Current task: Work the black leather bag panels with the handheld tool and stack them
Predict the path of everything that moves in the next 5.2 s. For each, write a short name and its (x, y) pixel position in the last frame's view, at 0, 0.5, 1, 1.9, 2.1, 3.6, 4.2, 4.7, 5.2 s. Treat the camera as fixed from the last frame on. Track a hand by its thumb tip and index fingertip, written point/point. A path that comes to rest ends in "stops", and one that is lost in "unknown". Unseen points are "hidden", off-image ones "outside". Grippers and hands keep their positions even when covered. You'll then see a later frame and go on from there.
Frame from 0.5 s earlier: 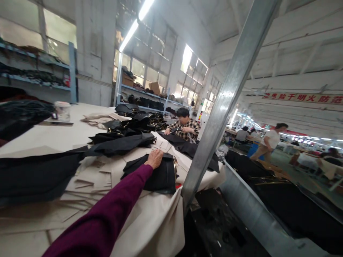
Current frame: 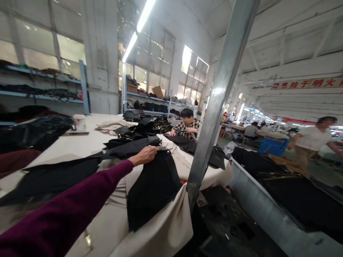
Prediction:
black leather bag panel with zipper: (153, 186) hidden hidden hidden hidden hidden outside (49, 227) (55, 230)
left hand: (159, 151)/(159, 149) outside unknown

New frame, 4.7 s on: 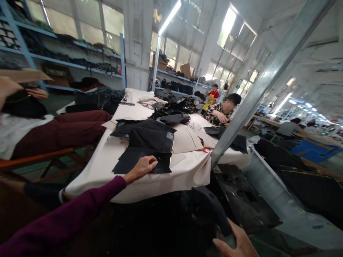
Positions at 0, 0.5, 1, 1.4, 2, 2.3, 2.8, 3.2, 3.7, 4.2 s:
dark grey handheld nozzle tool: (215, 211) (192, 185) (187, 174) (169, 167) (179, 156) (169, 161) (180, 140) (177, 139) (187, 152) (205, 176)
black leather bag panel with zipper: (147, 146) (147, 149) (146, 150) (144, 151) (144, 151) (145, 150) (145, 153) (146, 152) (146, 152) (150, 162)
left hand: (155, 163)/(156, 163) (157, 159)/(157, 156) (153, 169)/(159, 166) (150, 169)/(155, 168) (144, 162)/(146, 159) (145, 163)/(147, 159) (146, 160)/(149, 159) (147, 159)/(150, 161) (157, 182)/(163, 169) (156, 147)/(156, 153)
right hand: (216, 238)/(212, 228) (193, 206)/(196, 202) (187, 191)/(189, 188) (170, 181)/(173, 177) (179, 170)/(183, 170) (168, 172)/(171, 171) (175, 146)/(177, 149) (174, 143)/(174, 145) unknown

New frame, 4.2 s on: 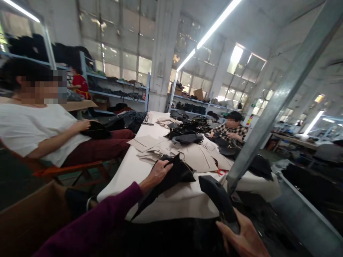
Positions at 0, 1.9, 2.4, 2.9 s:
dark grey handheld nozzle tool: (220, 198) (202, 208) (196, 208) (180, 198)
black leather bag panel with zipper: (167, 178) (156, 188) (163, 205) (160, 222)
left hand: (174, 165)/(173, 170) (169, 157)/(170, 158) (157, 164)/(157, 167) (162, 188)/(164, 188)
right hand: (218, 220)/(221, 225) (201, 232)/(204, 230) (193, 231)/(195, 226) (179, 219)/(183, 215)

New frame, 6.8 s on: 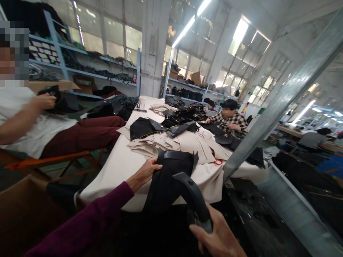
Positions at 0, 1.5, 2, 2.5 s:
dark grey handheld nozzle tool: (194, 196) (217, 218) (199, 216) hidden
black leather bag panel with zipper: (169, 178) (146, 180) (153, 182) (153, 183)
left hand: (164, 169)/(167, 162) (127, 173)/(120, 179) (159, 153)/(164, 151) (160, 143)/(158, 146)
right hand: (193, 225)/(194, 218) (213, 248)/(219, 248) (201, 247)/(202, 242) unknown

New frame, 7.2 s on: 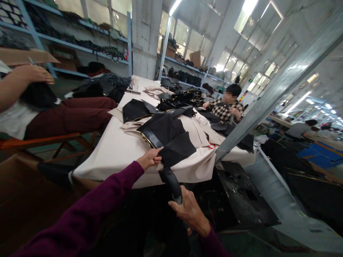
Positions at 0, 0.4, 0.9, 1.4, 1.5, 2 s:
dark grey handheld nozzle tool: (173, 184) (180, 183) (183, 196) (206, 181) (207, 180) (201, 188)
black leather bag panel with zipper: (168, 137) (167, 137) (169, 137) (185, 146) stops
left hand: (164, 148)/(162, 151) (164, 148)/(163, 151) (169, 154)/(169, 154) (186, 165)/(184, 171) (185, 163)/(186, 170) (183, 164)/(181, 172)
right hand: (172, 203)/(175, 200) (178, 203)/(181, 200) (184, 219)/(186, 216) (204, 205)/(208, 205) (204, 199)/(209, 200) (199, 203)/(204, 203)

